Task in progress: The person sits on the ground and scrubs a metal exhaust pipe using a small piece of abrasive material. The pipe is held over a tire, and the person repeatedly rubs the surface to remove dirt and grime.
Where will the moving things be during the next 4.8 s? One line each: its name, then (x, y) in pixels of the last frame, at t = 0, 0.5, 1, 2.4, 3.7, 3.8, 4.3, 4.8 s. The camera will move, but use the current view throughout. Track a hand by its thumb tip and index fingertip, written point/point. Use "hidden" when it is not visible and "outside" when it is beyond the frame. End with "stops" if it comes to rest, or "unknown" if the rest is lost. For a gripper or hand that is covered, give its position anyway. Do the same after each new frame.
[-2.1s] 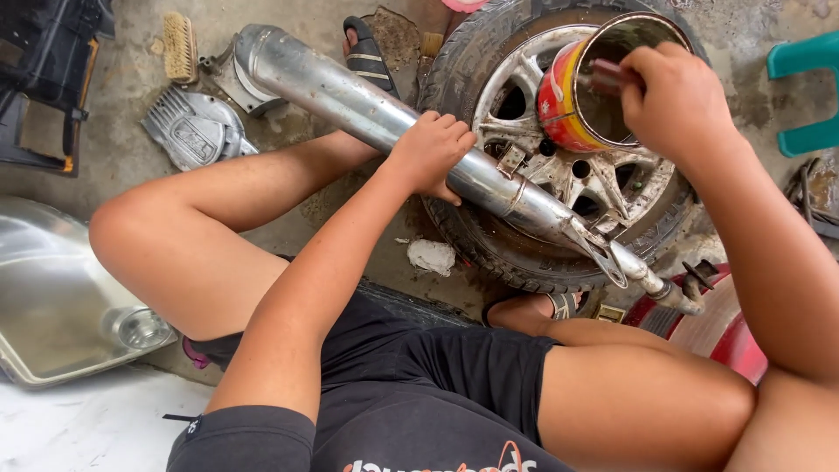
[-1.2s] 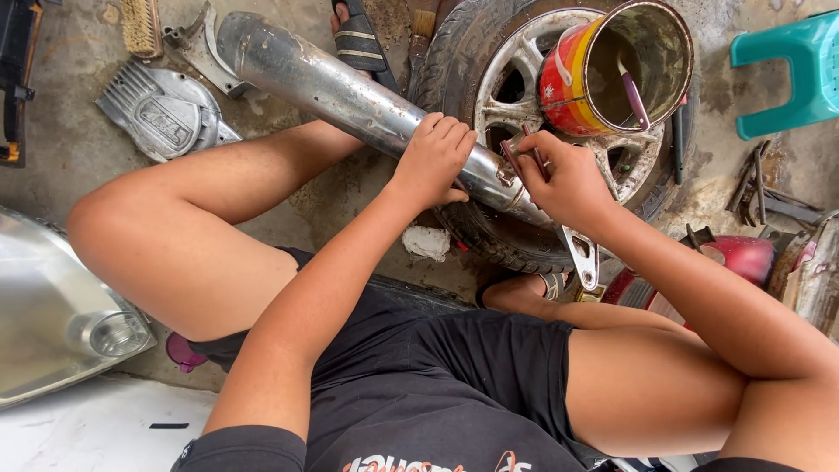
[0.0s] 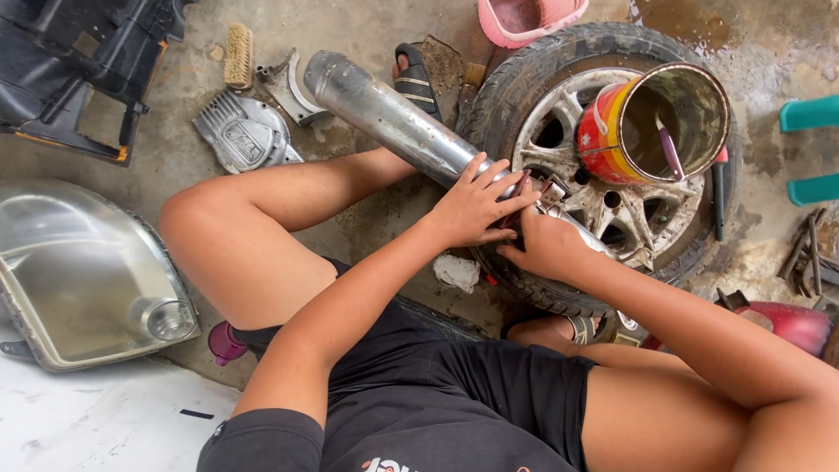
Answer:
chrome exhaust pipe: (505, 185) (507, 201) (524, 194) hidden (611, 224) (609, 227) (639, 231) (635, 234)
reddish-brown sandpaper piece: (516, 190) (515, 185) (456, 123) hidden (534, 162) stops
left hand: (515, 235)/(536, 194) (505, 211)/(517, 180) (468, 163)/(479, 125) unknown
right hand: (495, 252)/(527, 212) (554, 241)/(577, 210) (542, 236)/(577, 216) (648, 227)/(672, 235) (804, 297)/(788, 284) (792, 302)/(790, 276) (753, 223)/(750, 212) (682, 194)/(685, 187)

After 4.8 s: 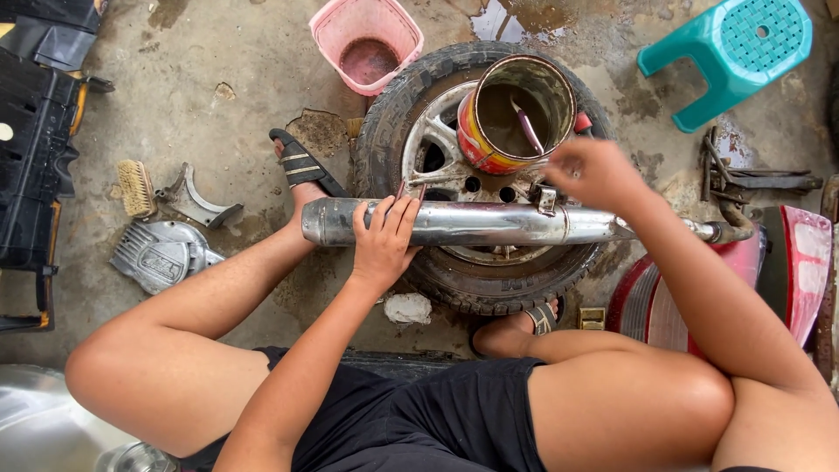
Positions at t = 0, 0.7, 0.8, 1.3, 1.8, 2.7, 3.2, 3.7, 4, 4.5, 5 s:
reddish-brown sandpaper piece: (409, 197) (398, 204) (393, 207) (417, 201) (437, 194) (435, 197) (386, 207) (376, 217) stops
left hand: (417, 247)/(415, 200) (398, 221)/(405, 211) (398, 214)/(404, 206) (432, 202)/(422, 181) (444, 195)/(440, 173) (437, 186)/(445, 176) (369, 221)/(388, 190) (413, 256)/(382, 200) (403, 245)/(382, 200) (403, 248)/(382, 201) (402, 252)/(383, 201)
right hand: (542, 177)/(544, 170) (485, 118)/(493, 113) (490, 102)/(495, 107) (437, 216)/(420, 195) (436, 216)/(441, 196) (436, 215)/(433, 193) (485, 94)/(488, 108) (490, 121)/(502, 116) (477, 121)/(488, 126) (475, 120)/(488, 128) (487, 134)/(501, 131)

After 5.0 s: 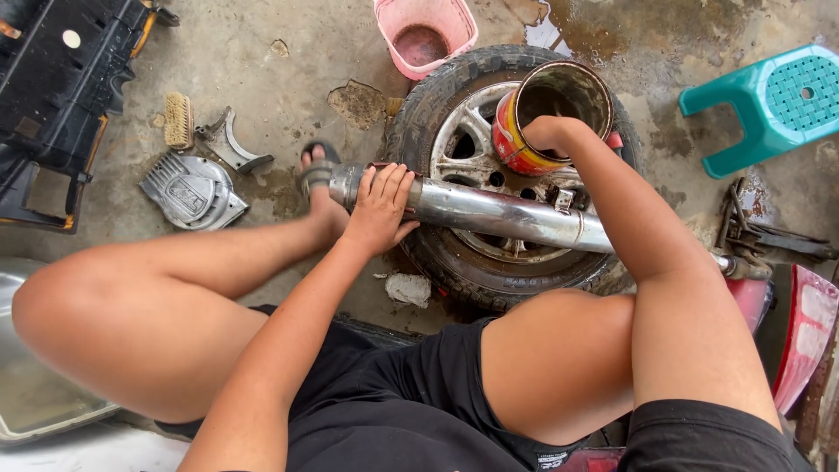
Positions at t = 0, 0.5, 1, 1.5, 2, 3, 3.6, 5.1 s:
chrome exhaust pipe: (532, 219) (528, 220) (524, 225) (514, 220) (523, 217) stops
reddish-brown sandpaper piece: (402, 191) (403, 188) (404, 196) (396, 185) (385, 177) (402, 189) (389, 182) (426, 192)
left hand: (415, 227)/(410, 173) (415, 223)/(409, 171) (415, 223)/(409, 173) (415, 206)/(409, 172) (434, 212)/(417, 170) (455, 228)/(434, 178) (437, 222)/(410, 169) (467, 241)/(459, 183)
right hand: (521, 134)/(534, 135) (516, 120)/(522, 130) (512, 96)/(526, 110) (439, 148)/(444, 174) (499, 182)/(503, 201) (491, 243)/(488, 187) (493, 243)/(491, 184) (489, 243)/(490, 194)

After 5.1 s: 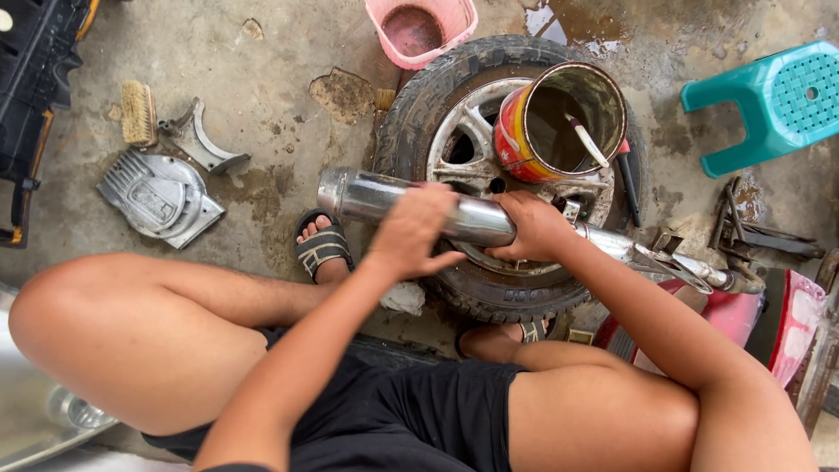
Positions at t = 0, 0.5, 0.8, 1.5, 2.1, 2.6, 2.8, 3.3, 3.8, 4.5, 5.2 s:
reddish-brown sandpaper piece: (426, 203) (473, 210) (389, 190) (418, 196) (432, 202) (362, 184) (467, 212) (446, 203) (378, 183) (455, 203) (457, 202)
left hand: (470, 257)/(462, 195) (502, 266)/(492, 202) (436, 234)/(406, 175) (465, 242)/(444, 182) (474, 252)/(457, 192) (422, 237)/(393, 173) (498, 273)/(493, 204) (476, 254)/(465, 196) (435, 234)/(403, 172) (490, 261)/(478, 197) (487, 257)/(477, 193)

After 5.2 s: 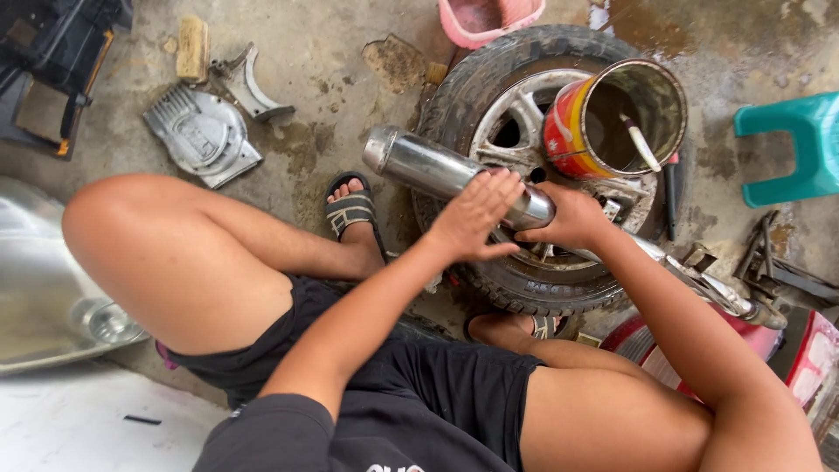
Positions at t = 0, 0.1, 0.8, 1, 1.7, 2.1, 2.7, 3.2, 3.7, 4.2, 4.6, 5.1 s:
reddish-brown sandpaper piece: (494, 187) (442, 170) (400, 152) (486, 188) (485, 187) (505, 191) (486, 189) (492, 191) (479, 183) (443, 163) (409, 158) (439, 172)
left hand: (516, 246)/(516, 181) (480, 223)/(476, 162) (439, 194)/(415, 133) (513, 244)/(504, 177) (510, 249)/(511, 182) (529, 256)/(527, 189) (515, 252)/(509, 184) (509, 261)/(515, 189) (493, 250)/(499, 180) (476, 226)/(472, 154) (453, 221)/(451, 152) (469, 229)/(473, 163)

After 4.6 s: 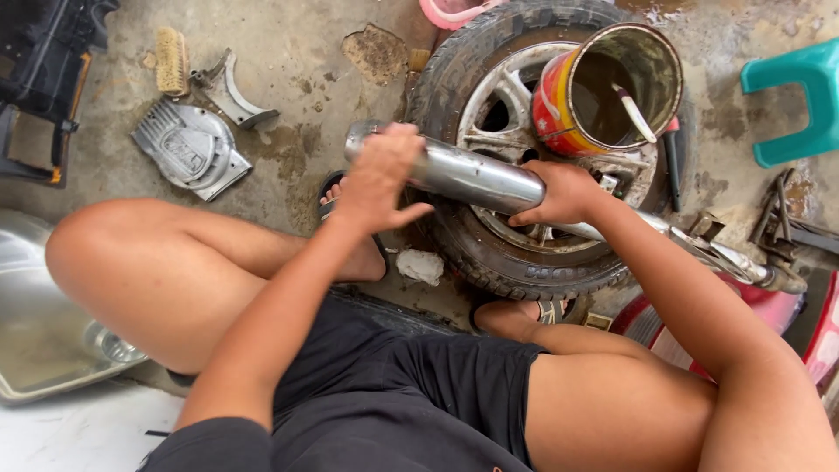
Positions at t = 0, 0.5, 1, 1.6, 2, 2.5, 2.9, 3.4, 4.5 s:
reddish-brown sandpaper piece: (395, 148) (428, 159) (461, 162) (454, 164) (480, 171) (479, 174) (419, 145) (407, 144) (394, 137)
left hand: (446, 209)/(437, 138) (464, 216)/(462, 147) (491, 226)/(493, 157) (483, 230)/(487, 160) (515, 233)/(507, 166) (512, 238)/(501, 169) (473, 195)/(451, 138) (462, 195)/(429, 132) (458, 192)/(426, 131)

